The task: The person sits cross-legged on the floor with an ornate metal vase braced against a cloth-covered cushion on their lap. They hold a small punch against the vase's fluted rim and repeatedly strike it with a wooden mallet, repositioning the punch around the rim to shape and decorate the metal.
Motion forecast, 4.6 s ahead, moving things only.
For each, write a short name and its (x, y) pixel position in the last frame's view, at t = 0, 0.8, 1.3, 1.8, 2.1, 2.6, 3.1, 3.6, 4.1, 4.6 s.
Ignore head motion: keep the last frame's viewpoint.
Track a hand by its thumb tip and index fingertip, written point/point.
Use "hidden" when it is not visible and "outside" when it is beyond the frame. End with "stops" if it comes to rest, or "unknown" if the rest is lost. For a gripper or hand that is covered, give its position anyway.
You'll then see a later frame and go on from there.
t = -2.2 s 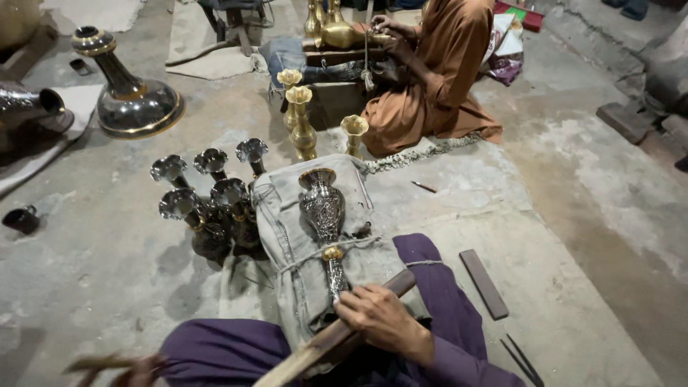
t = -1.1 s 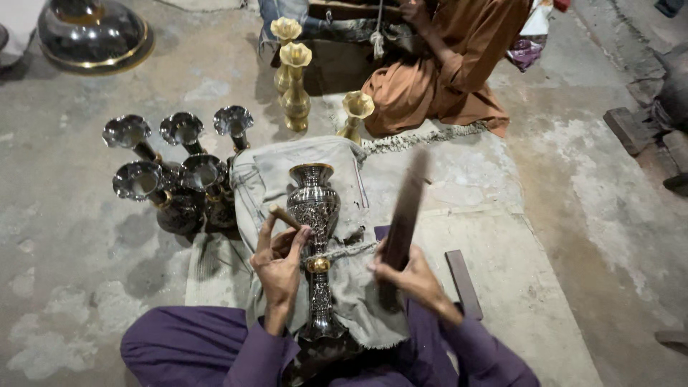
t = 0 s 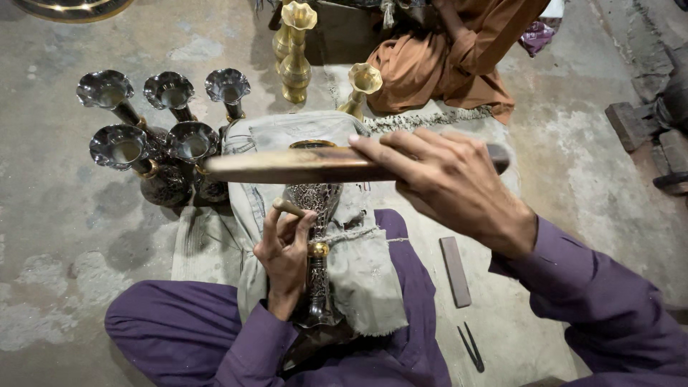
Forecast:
long wooden mallet stick: (357, 164) (353, 168) (356, 166) (361, 164) (354, 157) (349, 157) (349, 156) (371, 165) (301, 150) (339, 175)
small engraving punch: (295, 210) (294, 212) (294, 211) (294, 210) (294, 210) (293, 207) (290, 204) (279, 209) (278, 208) (266, 210)
left hand: (306, 218)/(282, 195) (308, 221)/(284, 198) (306, 222)/(283, 199) (306, 221)/(284, 197) (306, 220)/(283, 196) (304, 220)/(282, 195) (300, 219)/(280, 194) (291, 220)/(271, 197) (291, 219)/(272, 197) (280, 216)/(262, 197)
right hand: (399, 170)/(362, 138) (401, 176)/(363, 144) (406, 174)/(368, 144) (408, 173)/(371, 142) (406, 171)/(373, 140) (402, 171)/(370, 141) (400, 173)/(366, 142) (402, 168)/(362, 142) (354, 163)/(306, 129) (358, 178)/(324, 154)

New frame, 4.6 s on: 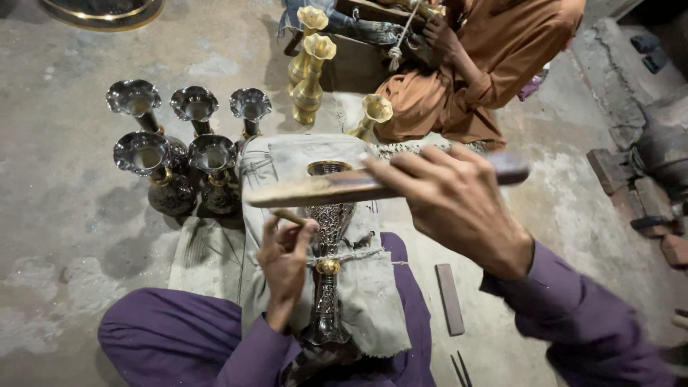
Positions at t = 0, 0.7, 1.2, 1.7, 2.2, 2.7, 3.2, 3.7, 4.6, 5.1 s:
long wooden mallet stick: (387, 183) (428, 243) (412, 256) (413, 265) (422, 278) (385, 253) (422, 250) (428, 252) (415, 256) (419, 259)
small engraving punch: (295, 218) (343, 229) (341, 240) (343, 247) (342, 248) (346, 238) (346, 237) (347, 237) stops
left hand: (309, 225)/(291, 205) (336, 243)/(355, 223) (330, 253)/(352, 231) (327, 257)/(349, 240) (327, 256)/(347, 237) (332, 252)/(355, 228) (333, 251)/(351, 229) stops
right hand: (404, 188)/(376, 162) (395, 287)/(406, 274) (405, 281)/(423, 265) (407, 282)/(417, 267) (402, 282)/(416, 270) (405, 282)/(407, 248) (422, 273)/(430, 250) (421, 276)/(426, 254) (415, 281)/(423, 255) (413, 280)/(419, 259)

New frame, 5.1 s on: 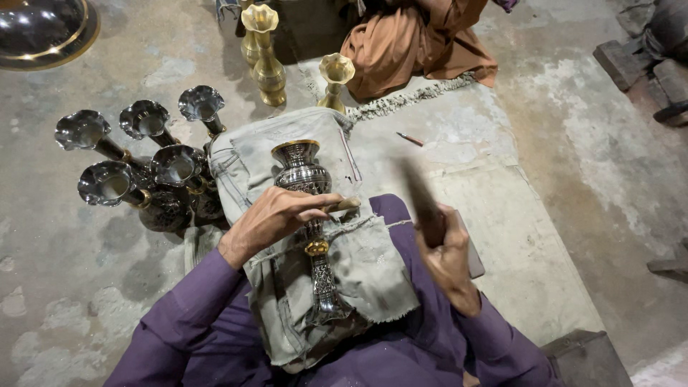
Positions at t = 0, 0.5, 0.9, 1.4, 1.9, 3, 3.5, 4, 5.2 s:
long wooden mallet stick: (423, 205) (434, 209) (442, 215) (412, 199) (421, 202) (425, 204) (415, 205) (415, 208) (417, 213)
small engraving punch: (339, 205) (337, 208) (320, 180) (356, 201) (358, 202) (356, 195) (358, 194) (358, 196) (356, 203)
left hand: (323, 218)/(339, 195) (322, 221)/(336, 199) (317, 204)/(323, 174) (344, 218)/(359, 192) (346, 217)/(359, 192) (347, 215)/(355, 188) (348, 213)/(356, 188) (347, 214)/(355, 189) (347, 219)/(356, 193)
right hand: (421, 229)/(422, 205) (417, 236)/(416, 215) (394, 255)/(405, 232) (405, 240)/(416, 228) (414, 220)/(418, 205) (429, 222)/(431, 192) (429, 231)/(429, 202) (427, 234)/(427, 209) (434, 244)/(430, 218)

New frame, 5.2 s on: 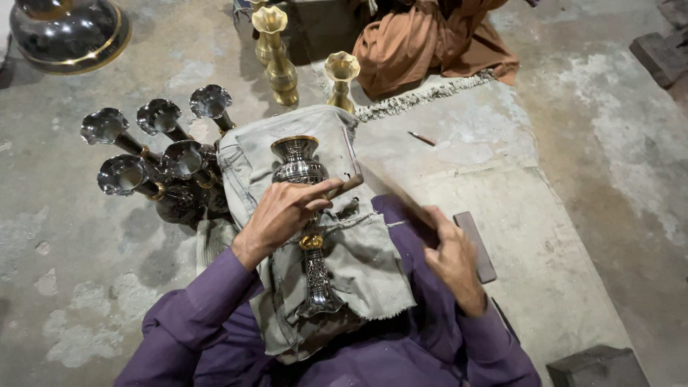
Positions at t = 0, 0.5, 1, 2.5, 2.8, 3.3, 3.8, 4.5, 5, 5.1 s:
long wooden mallet stick: (411, 204) (438, 199) (379, 175) (375, 168) (392, 175) (393, 175) (397, 175) (347, 163) (365, 179) (361, 180)
small engraving punch: (341, 188) (300, 181) (303, 194) (304, 197) (306, 197) (305, 196) (305, 195) (289, 201) (285, 209) (266, 200)
left hand: (331, 205)/(341, 179) (307, 199)/(305, 174) (311, 211)/(298, 186) (308, 210)/(296, 189) (309, 211)/(295, 189) (310, 211)/(296, 187) (311, 211)/(296, 186) (305, 213)/(281, 193) (289, 208)/(278, 193) (280, 204)/(265, 188)
right hand: (428, 238)/(425, 210) (410, 246)/(420, 215) (390, 213)/(394, 171) (407, 173)/(380, 146) (412, 174)/(378, 149) (409, 173)/(378, 148) (415, 175)/(382, 148) (397, 174)/(358, 142) (400, 182)/(360, 153) (397, 203)/(378, 170)

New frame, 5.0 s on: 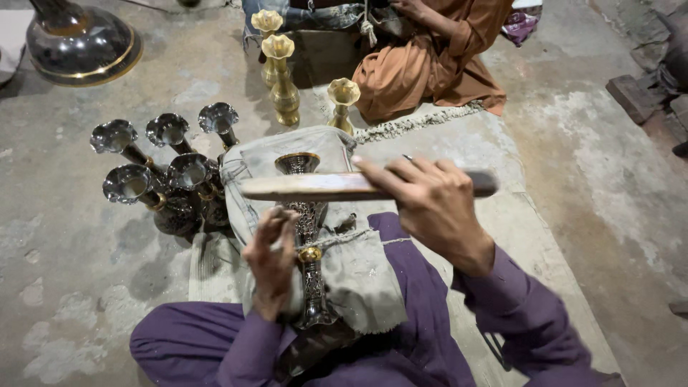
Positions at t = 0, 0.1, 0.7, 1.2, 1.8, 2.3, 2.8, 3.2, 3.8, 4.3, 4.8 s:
long wooden mallet stick: (368, 186) (363, 187) (392, 182) (372, 215) (411, 219) (394, 211) (425, 203) (405, 210) (429, 206) stops
small engraving punch: (287, 216) (270, 207) (329, 206) (340, 209) (336, 210) (336, 201) (339, 200) (340, 201) stops
left hand: (290, 216)/(281, 200) (283, 212)/(269, 194) (321, 219)/(336, 195) (328, 224)/(344, 200) (325, 225)/(338, 201) (326, 215)/(338, 191) stops
right hand: (400, 190)/(364, 161) (397, 210)/(381, 178) (380, 237)/(390, 223) (385, 238)/(391, 221) (405, 231)/(408, 223) (407, 240)/(409, 218) (410, 230)/(415, 212) (413, 238)/(413, 217) (410, 242)/(411, 220) stops

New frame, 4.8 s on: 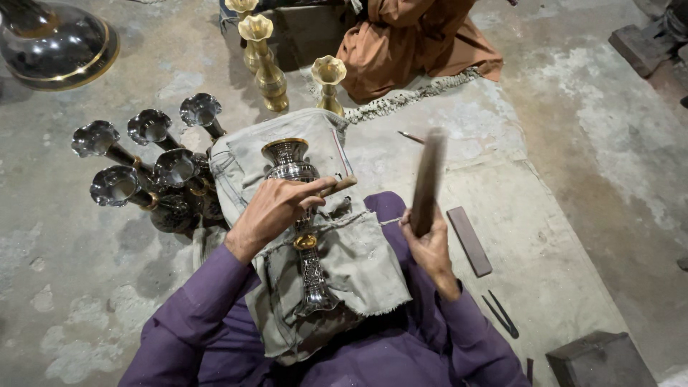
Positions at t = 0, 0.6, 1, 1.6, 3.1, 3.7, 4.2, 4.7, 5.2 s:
long wooden mallet stick: (427, 186) (393, 196) (414, 200) (402, 203) (373, 161) (384, 158) (384, 162) (394, 162) (393, 151)
small engraving punch: (335, 188) (335, 190) (334, 191) (317, 177) (322, 180) stops
left hand: (322, 203)/(333, 177) (320, 204)/(331, 180) (320, 204)/(331, 183) (313, 194)/(317, 167) (317, 194)/(322, 169) stops
right hand: (408, 223)/(408, 202) (407, 221)/(406, 206) (407, 224)/(407, 210) (363, 252)/(371, 238) (412, 197)/(403, 170) (421, 179)/(414, 158) (426, 188)/(417, 163) (426, 188)/(417, 167) (422, 192)/(414, 164)

